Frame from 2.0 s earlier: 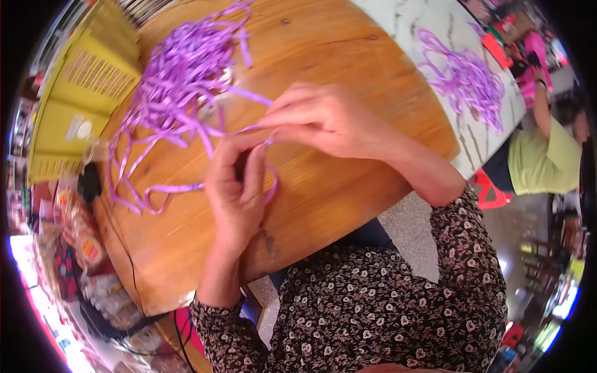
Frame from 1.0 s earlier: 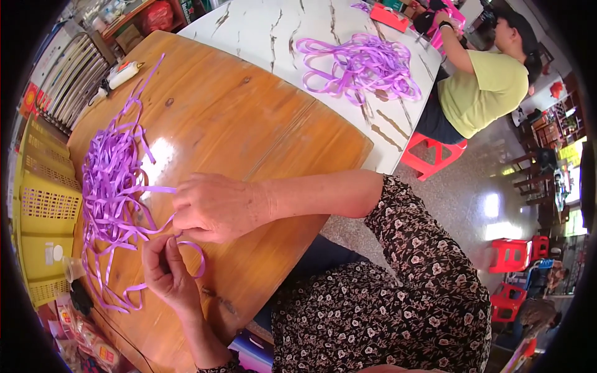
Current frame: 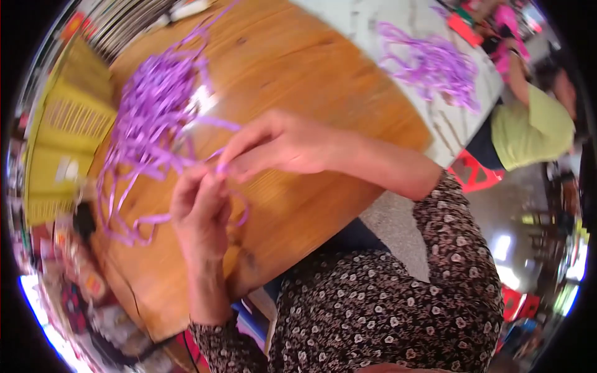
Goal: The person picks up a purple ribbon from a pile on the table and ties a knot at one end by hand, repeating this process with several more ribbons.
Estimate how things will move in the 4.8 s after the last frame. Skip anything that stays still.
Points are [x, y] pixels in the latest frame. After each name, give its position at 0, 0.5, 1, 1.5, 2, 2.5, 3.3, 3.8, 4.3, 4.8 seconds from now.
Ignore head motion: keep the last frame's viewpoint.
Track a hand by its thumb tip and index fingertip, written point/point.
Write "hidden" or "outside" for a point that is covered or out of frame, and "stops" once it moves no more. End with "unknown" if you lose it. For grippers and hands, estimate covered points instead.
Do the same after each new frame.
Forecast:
left hand: [208, 173]/[211, 170] [212, 168]/[215, 168] [217, 171]/[214, 163] [227, 174]/[223, 166] [226, 177]/[229, 169] [238, 182]/[238, 174] [224, 172]/[222, 164] [216, 177]/[221, 167] [223, 175]/[228, 166] [224, 182]/[220, 171]
right hand: [238, 171]/[221, 169] [242, 161]/[221, 153] [238, 166]/[215, 154] [236, 171]/[217, 164] [239, 179]/[215, 168] [256, 181]/[223, 175] [233, 165]/[233, 163] [232, 165]/[219, 155] [239, 168]/[233, 165] [241, 152]/[233, 146]

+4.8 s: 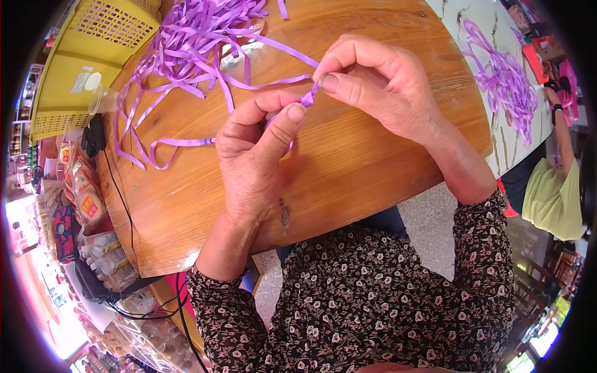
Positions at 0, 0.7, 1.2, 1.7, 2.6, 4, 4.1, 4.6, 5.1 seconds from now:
purple satin ribbon: [187, 143] [189, 141] [189, 142] [183, 140] [289, 70] [273, 65] [282, 66] [250, 81] [258, 87]
left hand: [298, 112]/[296, 98] [290, 104]/[293, 100] [288, 104]/[291, 102] [276, 102]/[281, 97] [243, 117]/[241, 111] [130, 172]/[129, 164] [131, 179]/[130, 172] [109, 204]/[110, 194] [103, 191]/[101, 179]
right hand: [329, 84]/[322, 75] [332, 92]/[324, 82] [334, 103]/[309, 60] [335, 89]/[336, 79] outside [435, 27]/[435, 22] [445, 28]/[445, 24] [469, 32]/[462, 22] [476, 31]/[468, 20]

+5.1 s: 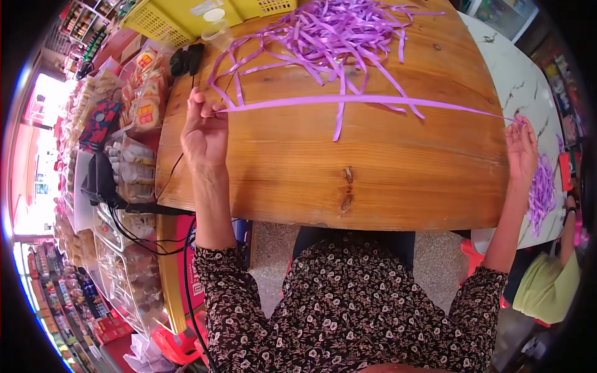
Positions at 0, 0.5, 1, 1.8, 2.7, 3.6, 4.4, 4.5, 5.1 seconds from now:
purple satin ribbon: [373, 99] [387, 144] [353, 159] [335, 191] [351, 193] [355, 186] [354, 182] [355, 184] [360, 186]
left hand: [186, 102]/[192, 92] [273, 125]/[279, 107] [321, 152]/[330, 139] [347, 158]/[355, 153] [349, 165]/[351, 159] [348, 160]/[349, 144] [352, 157]/[357, 146] [353, 159]/[359, 150] [371, 149]/[372, 129]
right hand: [525, 127]/[522, 116] [515, 107]/[507, 88] [400, 128]/[376, 114] [364, 169]/[369, 152] [368, 167]/[370, 150] [387, 144]/[377, 106] [381, 140]/[374, 126] [384, 137]/[377, 127] [386, 137]/[383, 128]

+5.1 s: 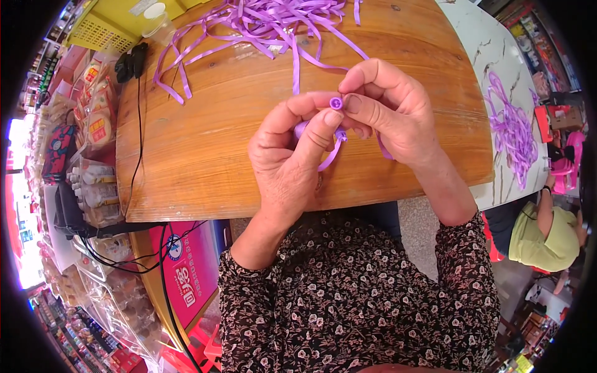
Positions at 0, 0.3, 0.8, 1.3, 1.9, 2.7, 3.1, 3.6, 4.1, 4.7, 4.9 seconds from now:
purple satin ribbon: [329, 160] [341, 166] [357, 186] [372, 146] [366, 179] [367, 174] [367, 175] [370, 174] [377, 171] stops
left hand: [335, 115]/[334, 93] [312, 109]/[313, 96] [308, 96]/[322, 89] [277, 101]/[281, 85] [344, 123]/[347, 106] [361, 124]/[359, 107] [361, 128]/[364, 113] [366, 134]/[371, 120] [370, 143]/[374, 132] [369, 127]/[371, 113] [372, 129]/[375, 110]
right hand: [351, 100]/[345, 90] [341, 106]/[336, 69] [340, 124]/[339, 104] [481, 84]/[473, 68] [377, 116]/[378, 91] [385, 115]/[389, 102] [385, 118]/[386, 105] [388, 132]/[392, 115] [391, 140]/[396, 123] [386, 130]/[386, 95] [388, 130]/[390, 93]

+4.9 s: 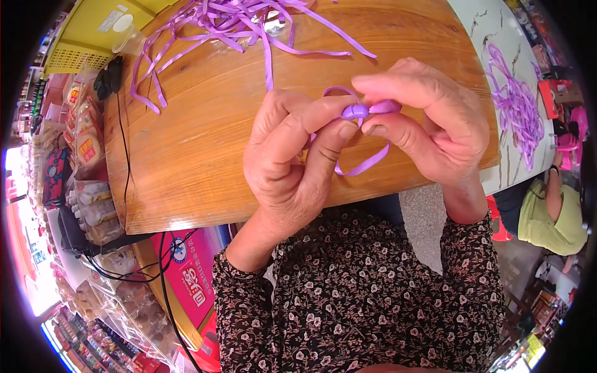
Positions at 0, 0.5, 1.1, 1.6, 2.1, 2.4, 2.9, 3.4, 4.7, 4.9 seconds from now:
purple satin ribbon: [356, 172] [353, 172] [362, 170] [362, 169] [366, 167] [370, 172] [366, 164] [368, 163] [410, 115] [495, 103]
left hand: [349, 124]/[348, 102] [340, 125]/[341, 104] [344, 134]/[341, 118] [338, 146]/[342, 121] [330, 167]/[342, 117] [344, 124]/[346, 106] [347, 114]/[343, 102] [343, 109]/[352, 99] [329, 100]/[325, 64] [344, 114]/[354, 89]
right hand: [368, 125]/[364, 81] [364, 126]/[361, 102] [363, 133]/[363, 107] [362, 136]/[366, 116] [358, 128]/[362, 115] [358, 126]/[359, 107] [364, 121]/[356, 75] [369, 107]/[358, 81] [511, 82]/[511, 70] [568, 107]/[570, 101]

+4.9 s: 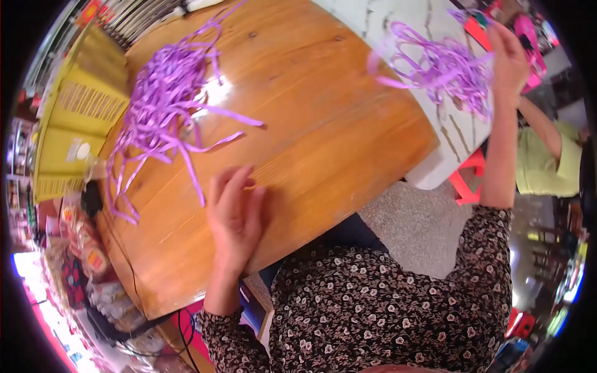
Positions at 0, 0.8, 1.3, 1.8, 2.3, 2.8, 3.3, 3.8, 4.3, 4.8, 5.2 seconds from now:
purple satin ribbon: hidden hidden hidden [135, 98] [103, 117] [196, 181] [244, 180] [199, 135] [150, 204] stops
left hand: [251, 188]/[246, 167] [264, 175]/[260, 166] [275, 178]/[269, 174] [276, 176]/[271, 172] [211, 156]/[202, 147] [229, 174]/[184, 148] [222, 175]/[213, 151] [155, 166]/[162, 162] [194, 166]/[201, 149] [200, 162]/[201, 158] [203, 168]/[202, 162]
right hand: [488, 32]/[488, 22] [182, 115]/[176, 112] [138, 108]/[140, 103] [136, 89]/[138, 89] [119, 75]/[106, 86] [216, 170]/[204, 165] [259, 139]/[247, 137] [264, 130]/[258, 123] [218, 167]/[213, 163] [237, 99]/[229, 94] [230, 144]/[210, 133]

